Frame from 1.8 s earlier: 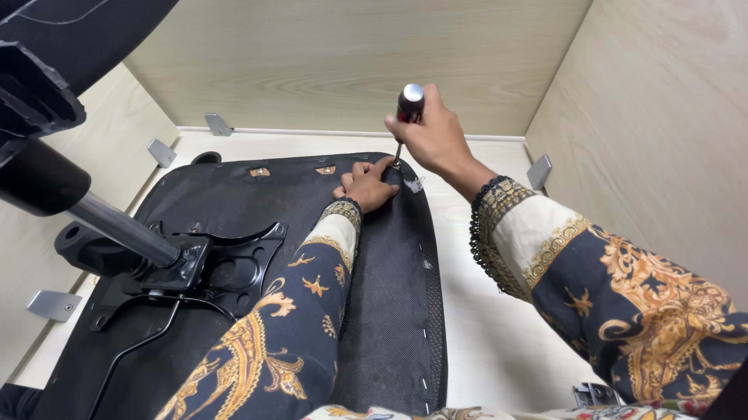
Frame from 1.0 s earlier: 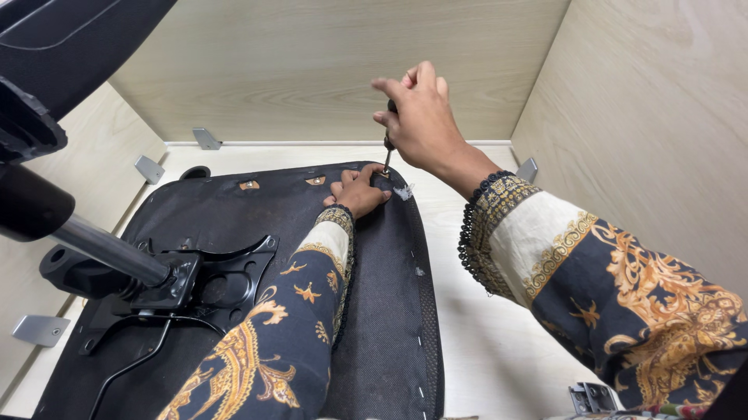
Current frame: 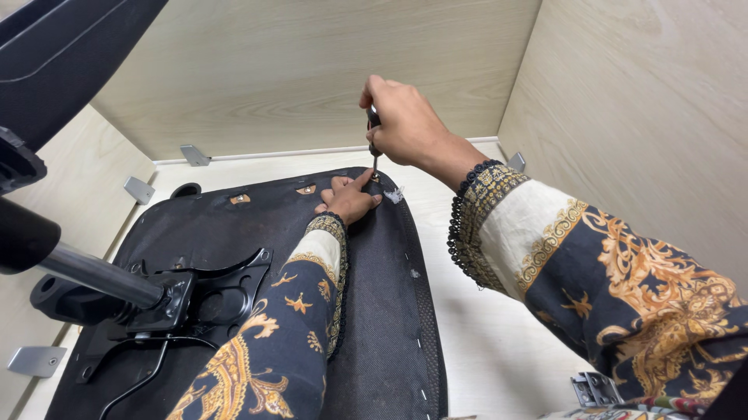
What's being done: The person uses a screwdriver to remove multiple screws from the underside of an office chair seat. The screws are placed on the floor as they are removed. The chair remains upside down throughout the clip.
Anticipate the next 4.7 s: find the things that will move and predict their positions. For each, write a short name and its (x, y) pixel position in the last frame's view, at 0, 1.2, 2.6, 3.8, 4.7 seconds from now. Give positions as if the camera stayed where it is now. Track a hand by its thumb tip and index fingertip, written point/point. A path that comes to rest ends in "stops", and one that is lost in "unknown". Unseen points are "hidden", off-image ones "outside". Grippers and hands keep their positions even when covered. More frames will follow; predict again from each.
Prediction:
red and black screwdriver: (374, 131) (369, 138) (379, 136) (390, 147) (382, 142)
right hand: (371, 136)/(370, 106) (356, 156)/(340, 111) (367, 151)/(367, 139) (377, 135)/(410, 112) (393, 141)/(384, 128)

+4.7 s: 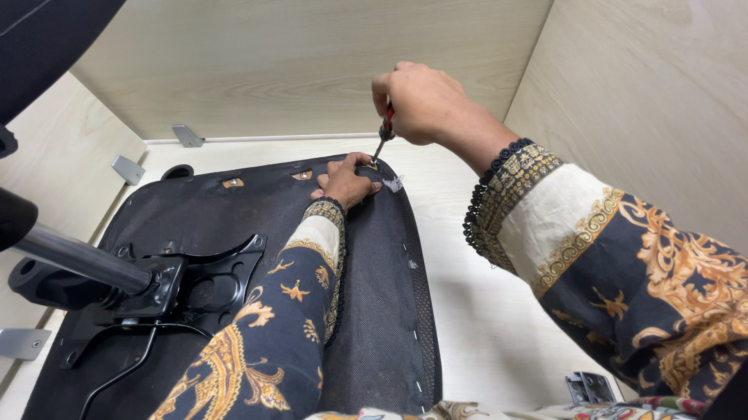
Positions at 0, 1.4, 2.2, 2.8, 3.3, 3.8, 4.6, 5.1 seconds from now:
red and black screwdriver: (387, 125) (378, 118) (378, 119) (383, 126) (417, 134) (431, 223) (427, 228) (426, 229)
left hand: (381, 189)/(372, 163) (384, 191)/(375, 165) (385, 194)/(374, 165) (385, 194)/(375, 167) (376, 168)/(366, 169) (381, 172)/(373, 173) (377, 174)/(371, 173) (385, 175)/(368, 177)
right hand: (398, 124)/(389, 110) (378, 110)/(368, 69) (371, 106)/(371, 80) (368, 112)/(375, 74) (423, 140)/(436, 142) (430, 232)/(447, 225) (424, 245)/(442, 230) (424, 247)/(442, 230)

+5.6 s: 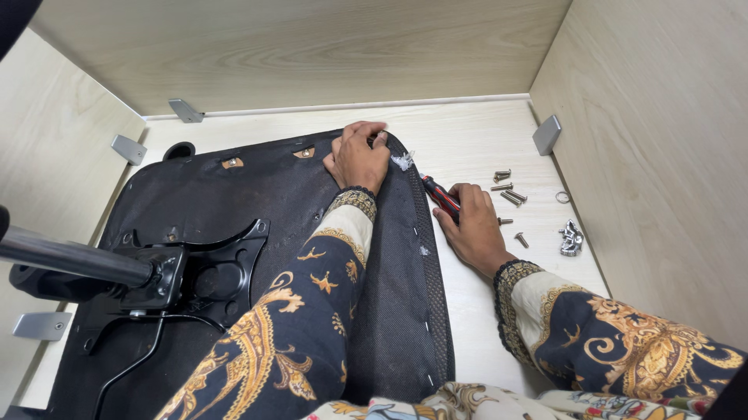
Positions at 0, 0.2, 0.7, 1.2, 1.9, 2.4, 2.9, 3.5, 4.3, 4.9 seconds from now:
left hand: (387, 136)/(385, 128) (393, 135)/(376, 139) (398, 134)/(381, 132) (387, 137)/(383, 134) (393, 128)/(375, 119) (391, 135)/(384, 134) (393, 133)/(377, 142) (388, 129)/(384, 131) (390, 133)/(386, 131) (392, 131)/(378, 138)

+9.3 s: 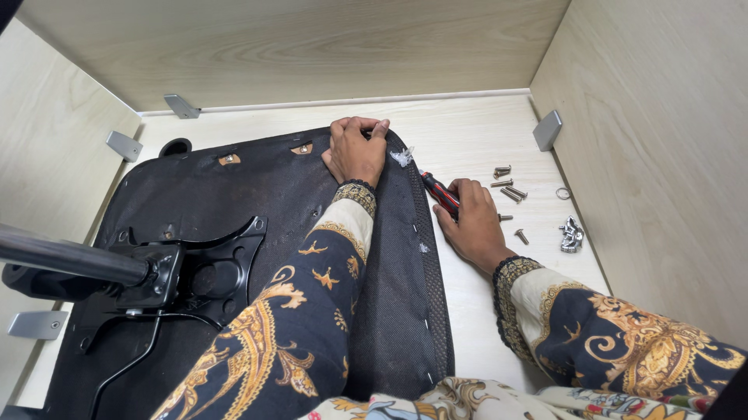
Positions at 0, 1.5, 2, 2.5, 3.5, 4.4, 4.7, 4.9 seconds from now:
silver screw: (379, 124) (380, 124) (381, 124) (379, 125) (379, 125) (375, 121) (369, 116) (364, 112)
left hand: (384, 124)/(378, 129) (391, 127)/(382, 128) (392, 124)/(378, 130) (392, 125)/(378, 131) (394, 122)/(376, 112) (390, 118)/(373, 127) (379, 111)/(367, 119) (373, 108)/(366, 119)

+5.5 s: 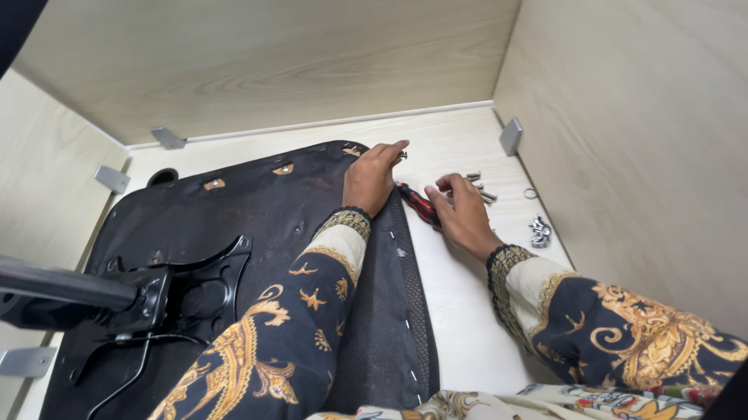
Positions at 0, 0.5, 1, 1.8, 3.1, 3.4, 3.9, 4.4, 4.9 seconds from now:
red and black screwdriver: (415, 201) (415, 201) (415, 201) hidden (412, 202) (421, 193) (392, 174) (357, 182) (353, 166)
silver screw: (401, 155) (482, 160) (491, 170) hidden (454, 186) stops
left hand: (396, 160)/(406, 143) (475, 163)/(486, 149) (483, 178)/(490, 159) (419, 173)/(423, 150) (314, 183)/(283, 169) (322, 182)/(292, 165) (340, 192)/(307, 174) (350, 211)/(322, 186) (348, 207)/(307, 185)
right hand: (428, 188)/(440, 185) (487, 158)/(488, 165) (494, 179)/(500, 174) (421, 177)/(426, 171) (417, 207)/(435, 202) (425, 203)/(445, 207) (395, 183)/(410, 180) (362, 182)/(385, 159) (347, 156)/(374, 136)

